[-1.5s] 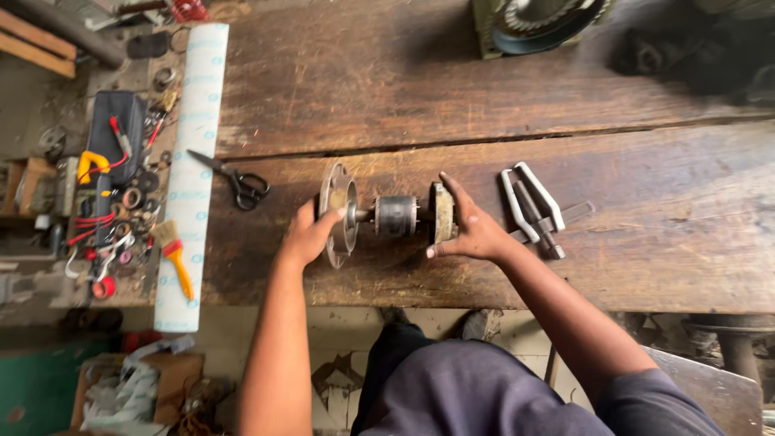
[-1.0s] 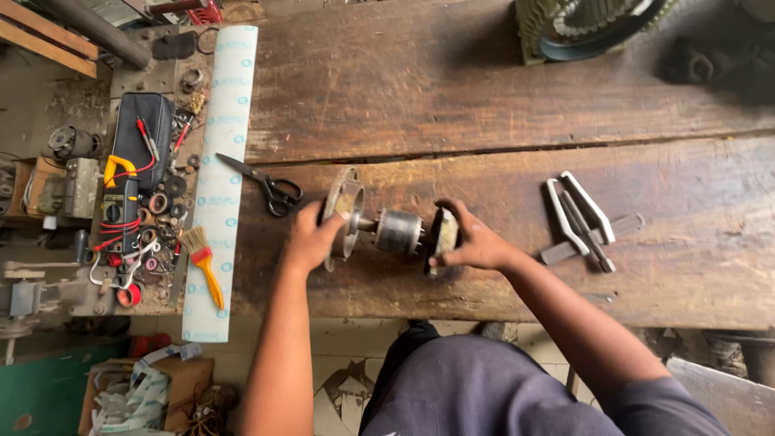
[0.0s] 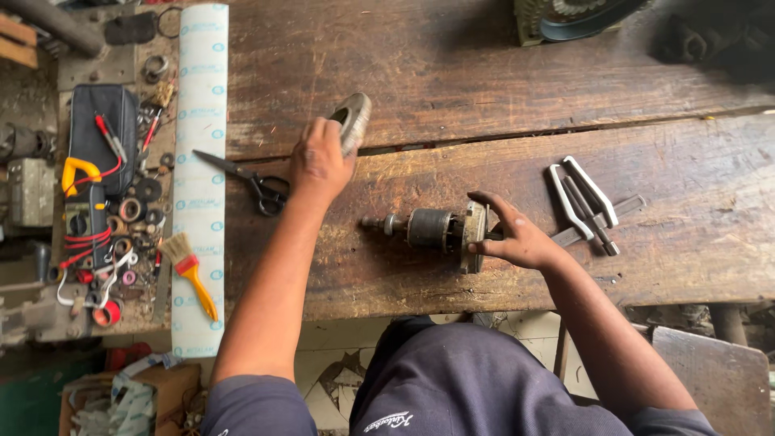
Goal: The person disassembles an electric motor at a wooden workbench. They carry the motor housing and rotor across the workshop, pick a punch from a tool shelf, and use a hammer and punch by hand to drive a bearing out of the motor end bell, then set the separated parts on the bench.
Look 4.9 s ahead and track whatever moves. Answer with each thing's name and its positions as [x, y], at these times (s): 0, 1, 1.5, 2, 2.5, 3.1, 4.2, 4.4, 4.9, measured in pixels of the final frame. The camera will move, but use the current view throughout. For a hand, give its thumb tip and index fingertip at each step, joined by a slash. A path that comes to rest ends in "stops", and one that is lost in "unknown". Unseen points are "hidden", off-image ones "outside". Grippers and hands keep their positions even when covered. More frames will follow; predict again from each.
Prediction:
large flanged end bell: [350, 124] [321, 118] stops
motor rotor with shaft: [427, 229] [438, 226] [433, 256] [442, 265] [430, 250] [404, 237] [397, 253] [398, 243] [389, 223]
small round end bell with lugs: [473, 236] [474, 228] [477, 243] [480, 238] [459, 205] [411, 182] [423, 228] [430, 237] [428, 243]
left hand: [354, 145]/[336, 128] [428, 260]/[444, 190] [431, 291]/[424, 243] [456, 275]/[442, 268] [424, 240]/[438, 250] [387, 241]/[425, 221] [381, 242]/[398, 236] [348, 241]/[388, 215] [389, 255]/[383, 197]
right hand: [472, 251]/[473, 193] [454, 252]/[480, 181] [475, 285]/[464, 200] [498, 263]/[460, 191] [475, 235]/[482, 194] [440, 203]/[441, 162] [439, 238]/[445, 214] [444, 241]/[448, 222] [439, 234]/[452, 217]

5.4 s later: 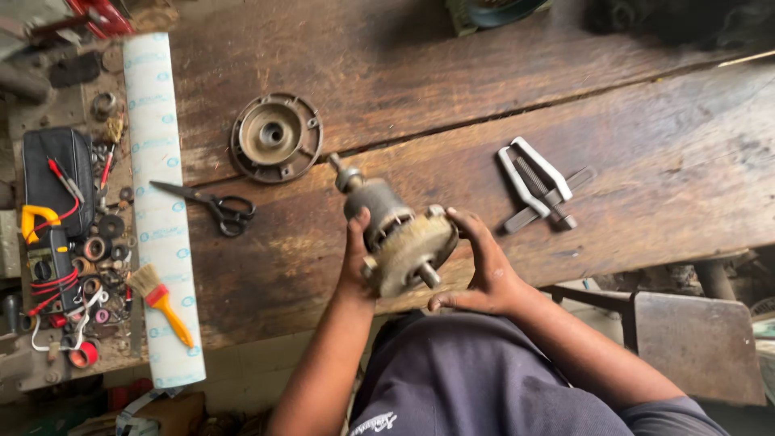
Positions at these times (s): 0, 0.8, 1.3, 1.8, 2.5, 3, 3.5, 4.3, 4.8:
motor rotor with shaft: [378, 208] [444, 229] [474, 256] [487, 293] [473, 294] [504, 282] [483, 313] [495, 307] [494, 281]
small round end bell with lugs: [412, 253] [439, 251] [458, 250] [472, 278] [451, 299] [480, 282] [473, 292] [472, 304] [466, 277]
left hand: [358, 213]/[393, 205] [461, 230]/[421, 208] [495, 276]/[448, 231] [512, 323]/[478, 256] [418, 299]/[416, 282] [497, 292]/[499, 300] [482, 305]/[478, 293] [476, 303]/[495, 261] [492, 289]/[494, 264]
right hand: [436, 310]/[452, 210] [459, 285]/[437, 204] [477, 271]/[468, 256] [493, 299]/[488, 284] [529, 289]/[520, 274] [608, 235]/[588, 254] [559, 287]/[571, 313] [649, 224]/[652, 295] [664, 194]/[657, 272]

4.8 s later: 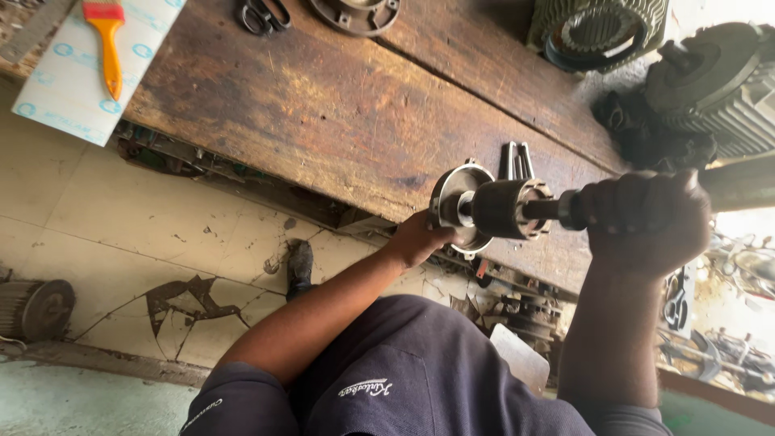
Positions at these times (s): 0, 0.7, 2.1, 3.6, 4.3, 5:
motor rotor with shaft: [509, 208] [295, 256] hidden outside outside outside
small round end bell with lugs: [461, 208] [268, 252] outside outside outside outside
left hand: [457, 238]/[459, 226] [275, 274]/[285, 254] outside outside outside outside
right hand: [697, 177]/[655, 231] [364, 221]/[383, 246] unknown

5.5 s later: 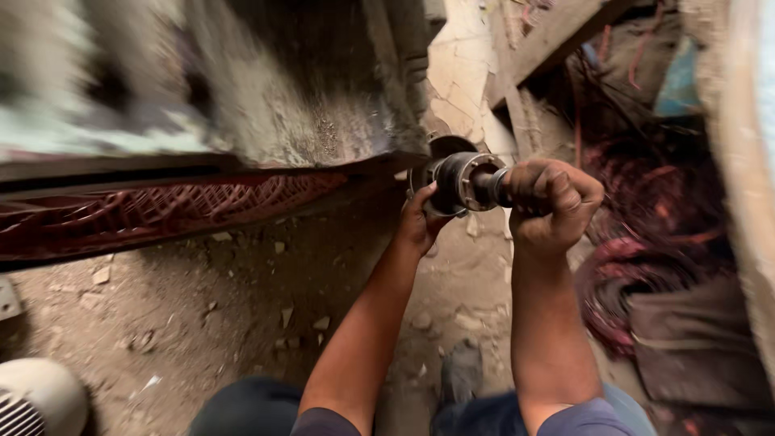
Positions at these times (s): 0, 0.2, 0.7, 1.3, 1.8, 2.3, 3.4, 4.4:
motor rotor with shaft: [467, 182] [464, 159] [498, 177] [539, 198] hidden hidden hidden hidden
small round end bell with lugs: [441, 172] [443, 147] [448, 176] [452, 200] outside hidden outside hidden
left hand: [437, 160]/[454, 154] [433, 183]/[433, 174] [408, 200]/[406, 201] [444, 189]/[445, 164] outside unknown
right hand: [566, 175]/[545, 203] [544, 161]/[532, 188] [451, 125]/[439, 133] [755, 207]/[679, 247] unknown

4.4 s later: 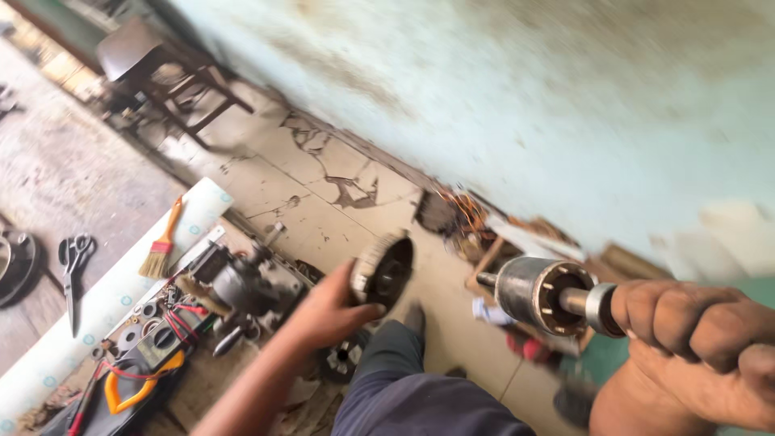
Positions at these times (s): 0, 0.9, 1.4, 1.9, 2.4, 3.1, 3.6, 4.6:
motor rotor with shaft: [541, 294] outside outside outside outside outside stops
small round end bell with lugs: [383, 274] [204, 128] [115, 129] [52, 176] [27, 170] [5, 172] outside outside
left hand: [375, 313]/[363, 266] [223, 151]/[201, 154] [149, 134]/[126, 152] [83, 164]/[76, 191] [48, 149]/[50, 183] [39, 162]/[26, 193] [19, 159]/[26, 181] outside
right hand: [746, 354]/[718, 361] outside outside outside outside outside outside outside

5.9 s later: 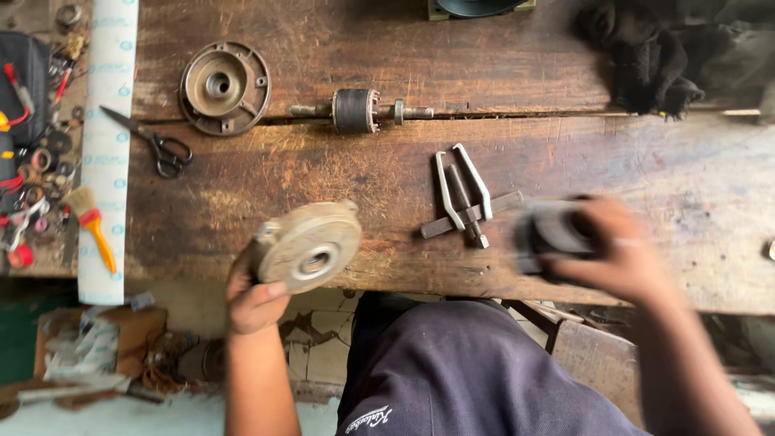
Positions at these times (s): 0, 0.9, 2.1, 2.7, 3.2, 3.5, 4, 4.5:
small round end bell with lugs: [309, 248] [358, 220] [345, 218] stops
dark metal housing with center bore: [557, 240] [356, 169] stops
left hand: [274, 290]/[276, 230] [347, 218]/[350, 189] [336, 242]/[315, 198] [387, 282]/[388, 258] [461, 324]/[457, 308] [447, 243]/[435, 229] [444, 233]/[443, 222] [433, 246]/[444, 246]
right hand: [557, 265]/[571, 225] [391, 233]/[409, 206] [402, 231]/[414, 218] [476, 323]/[490, 315] [484, 317]/[494, 310] [457, 252]/[463, 239] [446, 230]/[457, 217] [567, 219]/[593, 218]

